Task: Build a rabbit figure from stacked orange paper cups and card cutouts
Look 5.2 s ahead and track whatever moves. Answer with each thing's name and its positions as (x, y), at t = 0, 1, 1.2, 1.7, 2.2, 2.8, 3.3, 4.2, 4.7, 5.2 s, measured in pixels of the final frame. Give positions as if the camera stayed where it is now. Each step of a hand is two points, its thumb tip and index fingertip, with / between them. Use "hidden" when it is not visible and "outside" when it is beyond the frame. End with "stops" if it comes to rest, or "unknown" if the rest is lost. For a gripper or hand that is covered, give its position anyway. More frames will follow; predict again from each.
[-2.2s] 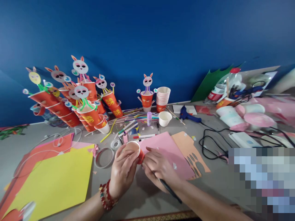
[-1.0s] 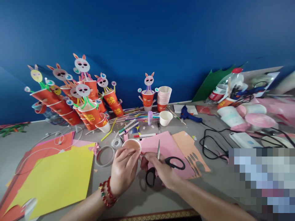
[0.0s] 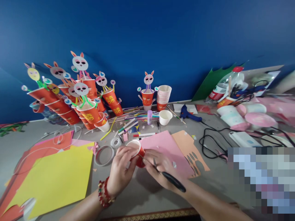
orange paper cup with yellow print: (137, 153) (141, 157) (141, 157) (138, 152) (136, 150) (133, 149) (135, 144) (140, 148) (137, 143) (138, 144)
black-handled scissors: (159, 171) (161, 169) (161, 169) (161, 165) (161, 173) (163, 171) (164, 157) (166, 163) (164, 158) (164, 164)
left hand: (136, 156)/(141, 153) (137, 155)/(140, 154) (137, 155)/(141, 156) (136, 158)/(141, 156) (136, 156)/(139, 155) (134, 157)/(141, 156) (139, 154)/(147, 152) (140, 151)/(144, 152) (139, 151)/(145, 150) (139, 152)/(145, 149)
right hand: (145, 159)/(146, 169) (146, 158)/(151, 169) (146, 158)/(152, 168) (147, 157)/(148, 169) (146, 163)/(147, 170) (146, 161)/(146, 171) (151, 149)/(150, 165) (151, 153)/(152, 166) (151, 148)/(149, 163) (149, 153)/(149, 164)

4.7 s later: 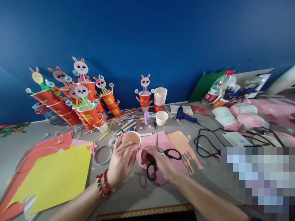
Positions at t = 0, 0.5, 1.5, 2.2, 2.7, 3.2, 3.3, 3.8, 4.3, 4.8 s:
orange paper cup with yellow print: (132, 142) (134, 142) (133, 144) (137, 139) (138, 138) (139, 136) (139, 136) (142, 138) (141, 137) (139, 137)
black-handled scissors: (158, 155) (157, 161) (155, 158) (157, 162) (157, 167) (156, 160) (156, 158) (156, 166) (156, 162) (156, 160)
left hand: (134, 150)/(140, 148) (134, 151)/(140, 147) (135, 152)/(140, 147) (135, 152)/(139, 150) (135, 150)/(136, 151) (135, 152)/(139, 153) (136, 152)/(139, 153) (138, 152)/(139, 155) (137, 151)/(138, 150) (137, 149)/(137, 150)
right hand: (145, 147)/(143, 160) (144, 151)/(143, 161) (144, 148)/(141, 161) (144, 151)/(142, 161) (143, 154)/(144, 162) (143, 150)/(141, 163) (144, 148)/(141, 162) (142, 153)/(142, 160) (142, 151)/(141, 159) (143, 149)/(141, 159)

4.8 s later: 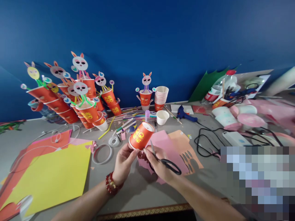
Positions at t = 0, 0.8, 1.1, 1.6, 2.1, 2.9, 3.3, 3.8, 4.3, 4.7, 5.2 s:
orange paper cup with yellow print: (141, 136) (139, 137) (142, 138) (142, 137) (140, 137) (131, 145) (130, 147) (127, 146) (127, 148) (127, 146) (131, 144)
black-handled scissors: (158, 160) (159, 160) (155, 167) (158, 158) (157, 158) (154, 159) (154, 156) (152, 155) (150, 155) (150, 156) (152, 163)
left hand: (138, 149)/(139, 149) (138, 149)/(139, 147) (137, 148)/(138, 145) (140, 151)/(142, 149) (140, 150)/(142, 151) (135, 153)/(129, 133) (137, 157)/(128, 137) (136, 154)/(127, 135) (135, 158)/(125, 135) (135, 159)/(125, 133) (135, 145)/(131, 135)
right hand: (144, 148)/(143, 159) (146, 149)/(145, 158) (144, 153)/(146, 158) (145, 149)/(145, 160) (146, 147)/(144, 158) (143, 153)/(144, 167) (143, 150)/(143, 167) (146, 154)/(148, 163) (144, 153)/(144, 165) (144, 153)/(144, 163) (145, 155)/(145, 162)

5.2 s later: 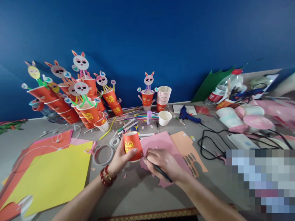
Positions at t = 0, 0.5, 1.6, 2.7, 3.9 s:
orange paper cup with yellow print: (133, 146) (134, 147) (133, 155) (138, 161) (138, 160)
black-handled scissors: (155, 166) (155, 169) (158, 161) stops
left hand: (137, 147)/(133, 136) (138, 146)/(138, 139) (111, 152)/(130, 147) (141, 158)/(145, 147) (140, 152)/(142, 146)
right hand: (147, 158)/(147, 165) (145, 161)/(151, 169) (149, 154)/(152, 163) (149, 152)/(158, 161) (152, 154)/(155, 163)

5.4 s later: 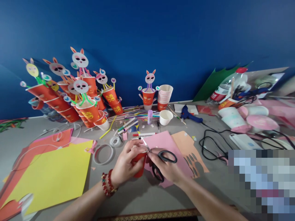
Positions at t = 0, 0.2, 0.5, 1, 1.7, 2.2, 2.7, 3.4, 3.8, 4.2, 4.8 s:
orange paper cup with yellow print: (139, 163) (139, 164) (137, 161) (138, 164) (140, 165) (145, 167) (141, 145) (138, 144) (139, 144) (140, 144) (144, 148)
black-handled scissors: (155, 155) (157, 159) (170, 152) (164, 153) (156, 153) (162, 154) (164, 157) (157, 161) (158, 159) (158, 158) (160, 156)
left hand: (141, 156)/(147, 152) (139, 153)/(143, 150) (136, 150)/(140, 143) (138, 153)/(141, 141) (139, 152)/(141, 146) (140, 153)/(142, 156) (136, 150)/(138, 152) (140, 154)/(142, 157) (141, 154)/(144, 156) stops
right hand: (149, 151)/(154, 163) (150, 152)/(155, 166) (162, 146)/(155, 154) unknown

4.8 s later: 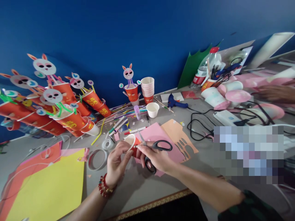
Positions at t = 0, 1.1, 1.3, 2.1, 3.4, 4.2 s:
orange paper cup with yellow print: (133, 145) (135, 157) (133, 163) (131, 169) (130, 154) (131, 153)
left hand: (132, 152)/(134, 154) (132, 149)/(134, 156) (133, 151)/(136, 157) (129, 153)/(130, 158) (123, 154)/(132, 141) (129, 152)/(130, 140)

